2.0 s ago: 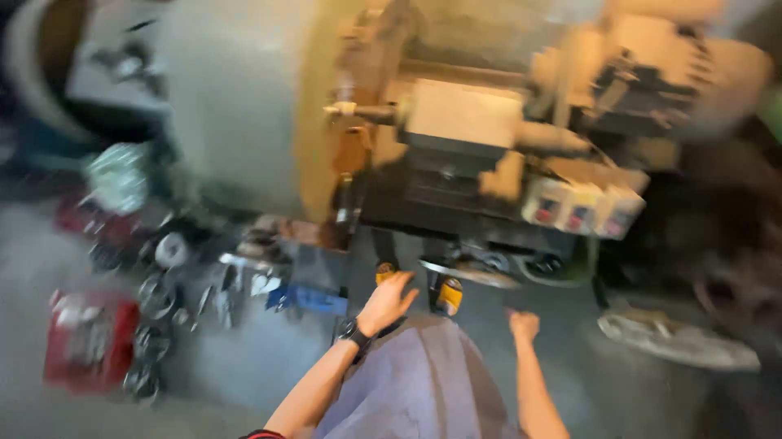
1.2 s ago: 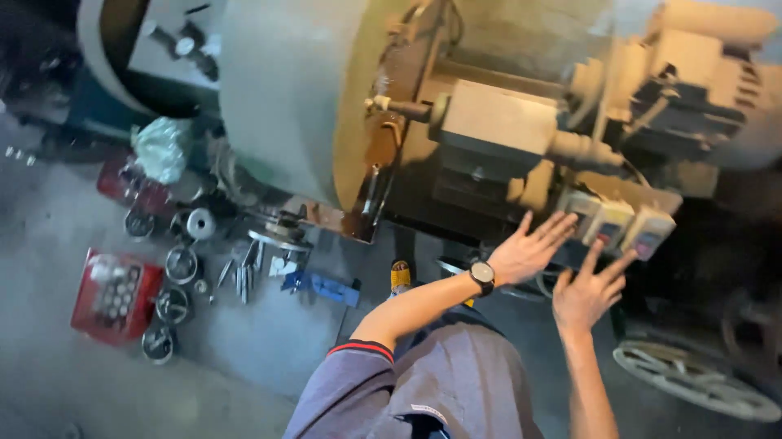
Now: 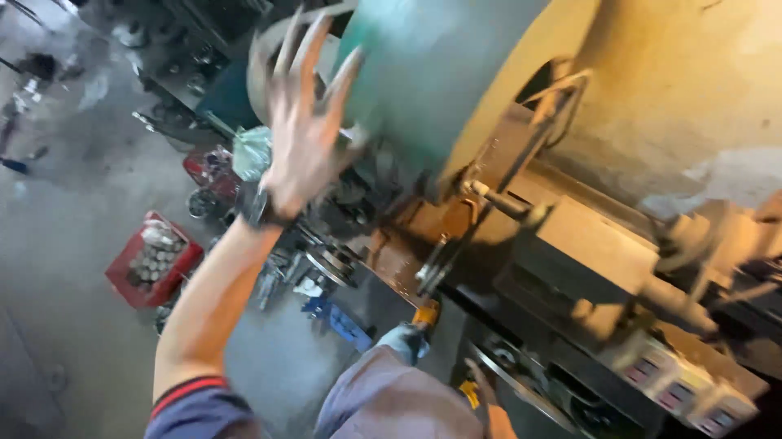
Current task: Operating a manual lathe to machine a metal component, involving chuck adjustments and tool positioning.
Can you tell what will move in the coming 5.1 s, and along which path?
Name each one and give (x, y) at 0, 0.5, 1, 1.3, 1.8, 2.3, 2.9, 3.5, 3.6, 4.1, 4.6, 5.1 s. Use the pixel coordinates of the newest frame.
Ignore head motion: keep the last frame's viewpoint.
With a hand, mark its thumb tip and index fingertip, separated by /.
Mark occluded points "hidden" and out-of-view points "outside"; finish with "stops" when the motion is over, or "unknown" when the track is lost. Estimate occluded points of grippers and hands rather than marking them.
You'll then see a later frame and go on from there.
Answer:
curved grey-green chuck guard: (458, 79) (484, 78) (498, 77) stops
small steel gear with hub: hidden hidden hidden (316, 124) (391, 184) (421, 271) (477, 237) (473, 213) (472, 196) (472, 180) stops
right hand: (465, 359)/(466, 365) (521, 421)/(517, 428) (449, 356)/(460, 357) (519, 431)/(514, 428) (470, 397)/(478, 392) (426, 282)/(439, 262) (486, 236)/(497, 225) (485, 210)/(492, 202) (484, 193)/(492, 186) (480, 175)/(490, 166) stops

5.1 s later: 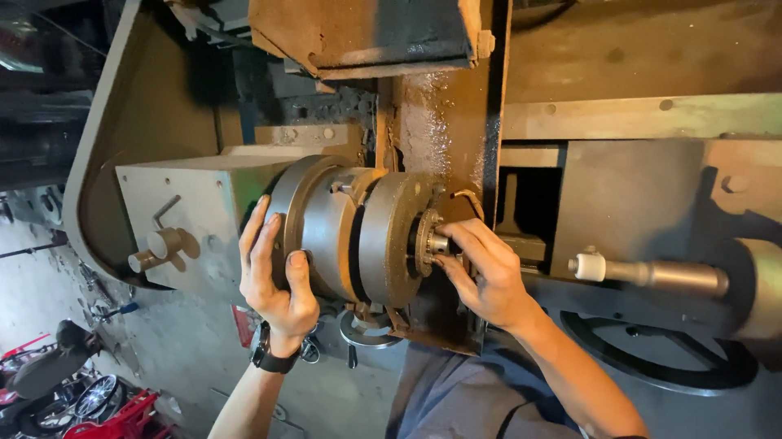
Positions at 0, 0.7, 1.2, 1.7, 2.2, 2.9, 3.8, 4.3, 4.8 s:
small steel gear with hub: (435, 243) (433, 252) (446, 280) (448, 256) (446, 264) hidden hidden hidden hidden
left hand: (291, 249)/(275, 216) (284, 265)/(270, 236) (436, 289)/(345, 299) (443, 262)/(361, 267) (449, 267)/(361, 277) (460, 279)/(359, 287) (447, 260)/(369, 279) (456, 263)/(356, 282) (447, 283)/(357, 290)
right hand: (436, 252)/(439, 231) (437, 254)/(438, 237) (456, 189)/(403, 178) (430, 177)/(389, 175) (425, 194)/(386, 178) (414, 204)/(383, 188) (428, 184)/(388, 180) (421, 188)/(386, 179) (425, 178)/(382, 185)

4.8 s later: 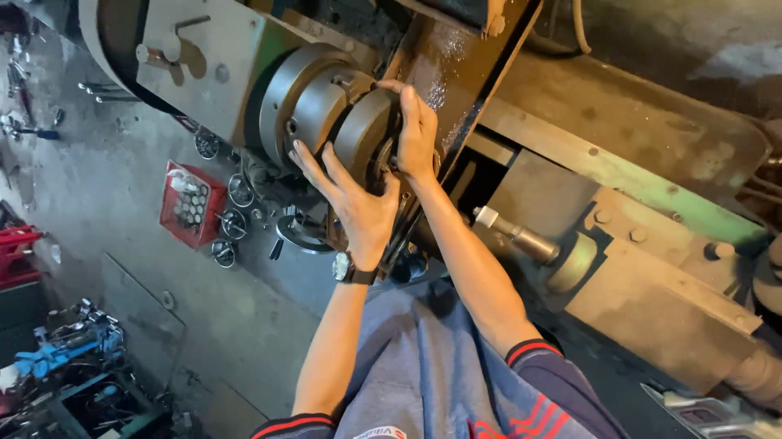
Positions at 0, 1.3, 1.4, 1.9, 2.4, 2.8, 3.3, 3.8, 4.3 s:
round steel lathe chuck: (330, 116) (317, 119) (318, 118) (311, 124) (287, 132) (281, 126) stops
long bent metal bar: (409, 222) (409, 222) (407, 219) (415, 210) (402, 209) (324, 248) (348, 207) (343, 208) (342, 206)
left hand: (389, 169)/(327, 143) (281, 75)/(271, 49) (280, 75)/(271, 48) (271, 82)/(263, 54) (244, 126)/(218, 88) (322, 176)/(322, 162) (392, 157)/(398, 159) (392, 164)/(404, 149) (387, 169)/(397, 149)
right hand: (410, 90)/(378, 85) (360, 267)/(392, 261) (361, 263)/(388, 256) (376, 246)/(388, 253) (376, 235)/(374, 248) (299, 296)/(294, 294) (316, 235)/(319, 220) stops

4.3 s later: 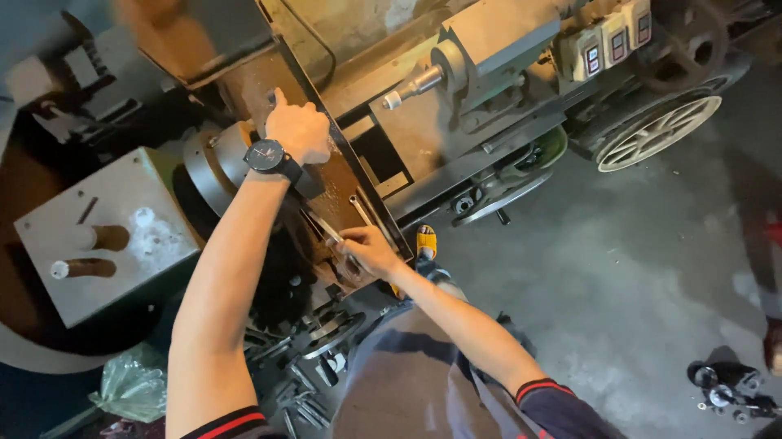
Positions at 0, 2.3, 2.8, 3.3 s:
right hand: (340, 247)/(332, 240) (447, 234)/(444, 233) (464, 253)/(467, 239) (395, 252)/(392, 260)

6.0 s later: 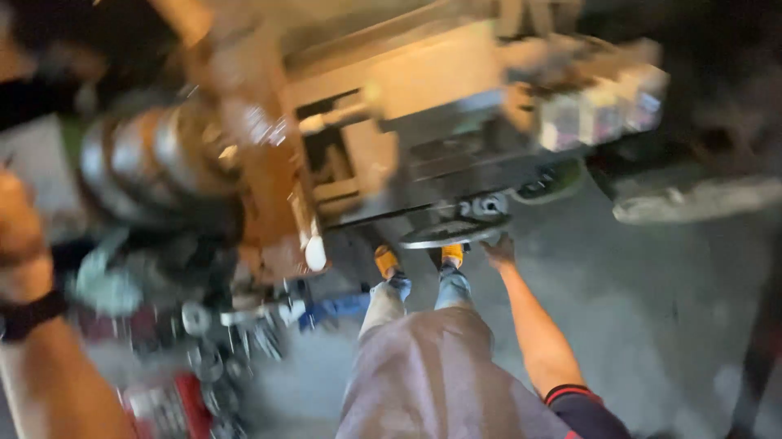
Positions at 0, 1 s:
curved grey-green chuck guard: (195, 18) (149, 174)
left hand: outside/(15, 224) (213, 272)/(136, 287)
right hand: (477, 246)/(499, 243) (439, 273)/(428, 257)

